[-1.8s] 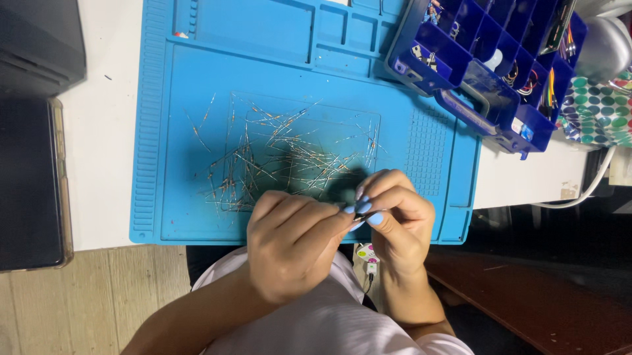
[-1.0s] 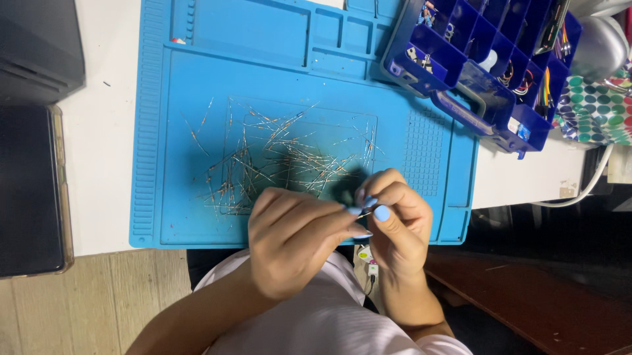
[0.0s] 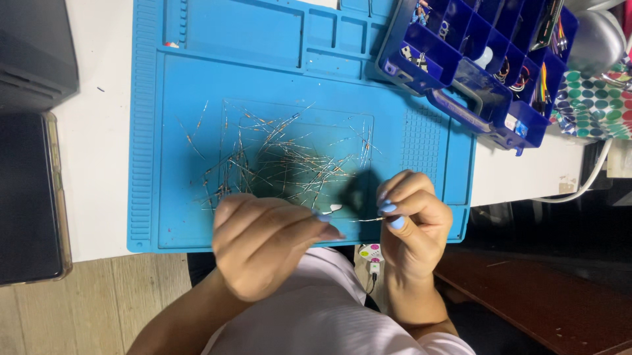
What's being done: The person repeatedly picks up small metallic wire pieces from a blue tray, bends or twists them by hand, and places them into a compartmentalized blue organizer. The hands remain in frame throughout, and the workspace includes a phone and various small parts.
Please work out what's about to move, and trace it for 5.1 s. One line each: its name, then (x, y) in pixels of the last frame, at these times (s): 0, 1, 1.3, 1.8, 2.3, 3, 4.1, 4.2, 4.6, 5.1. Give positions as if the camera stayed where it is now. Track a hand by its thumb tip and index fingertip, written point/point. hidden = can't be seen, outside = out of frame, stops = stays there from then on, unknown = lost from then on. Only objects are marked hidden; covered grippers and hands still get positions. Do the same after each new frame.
small resistor with wire leads: (379, 219) (382, 225) (367, 233) (369, 237) (386, 232) (372, 235) (379, 235) (380, 234) (386, 233) hidden
left hand: (342, 227)/(322, 227) (363, 239)/(327, 237) (382, 247)/(350, 228) (378, 247)/(354, 248) (374, 259)/(344, 233) (377, 237)/(367, 238) (380, 240)/(354, 238) (379, 238)/(355, 238) (376, 238)/(348, 240) (309, 210)/(289, 191)
right hand: (392, 218)/(387, 214) (396, 222)/(389, 219) (384, 230)/(374, 227) (382, 233)/(375, 234) (401, 228)/(393, 228) (388, 239)/(376, 228) (400, 229)/(392, 225) (406, 227)/(397, 223) (406, 237)/(399, 222) (531, 66)/(532, 75)

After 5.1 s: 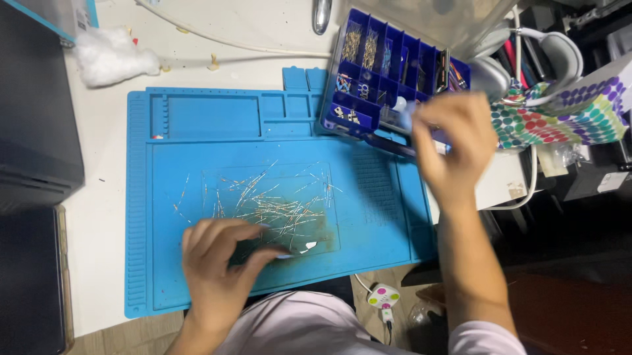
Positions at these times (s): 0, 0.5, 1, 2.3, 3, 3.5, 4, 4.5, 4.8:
small resistor with wire leads: hidden hidden hidden (283, 231) (281, 231) (309, 233) hidden hidden hidden
left hand: (281, 248)/(261, 235) (241, 245)/(233, 252) (247, 236)/(239, 243) (272, 237)/(268, 233) (270, 235)/(271, 235) (297, 240)/(292, 239) (261, 231)/(262, 230) (283, 250)/(271, 249) (291, 266)/(271, 253)
right hand: (412, 111)/(415, 117) (373, 20)/(374, 22) (360, 48)/(362, 45) (295, 228)/(292, 228) (304, 230)/(300, 219) (325, 225)/(323, 225) (382, 40)/(383, 40) unknown

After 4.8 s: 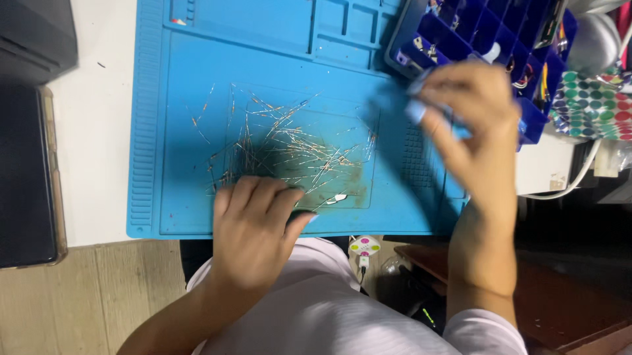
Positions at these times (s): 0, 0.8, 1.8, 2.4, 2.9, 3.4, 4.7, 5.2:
small resistor with wire leads: hidden (349, 192) (368, 212) hidden hidden hidden hidden hidden
small resistor with wire leads: hidden hidden hidden hidden hidden hidden (354, 206) (359, 221)
left hand: (316, 216)/(298, 198) (336, 191)/(327, 204) (357, 209)/(353, 206) (312, 174)/(314, 180) (284, 188)/(286, 185) (320, 202)/(299, 190) (353, 215)/(343, 195) (339, 203)/(346, 216)
right hand: (416, 107)/(413, 96) (372, 199)/(369, 191) (388, 214)/(379, 205) (462, 152)/(458, 160) outside unknown

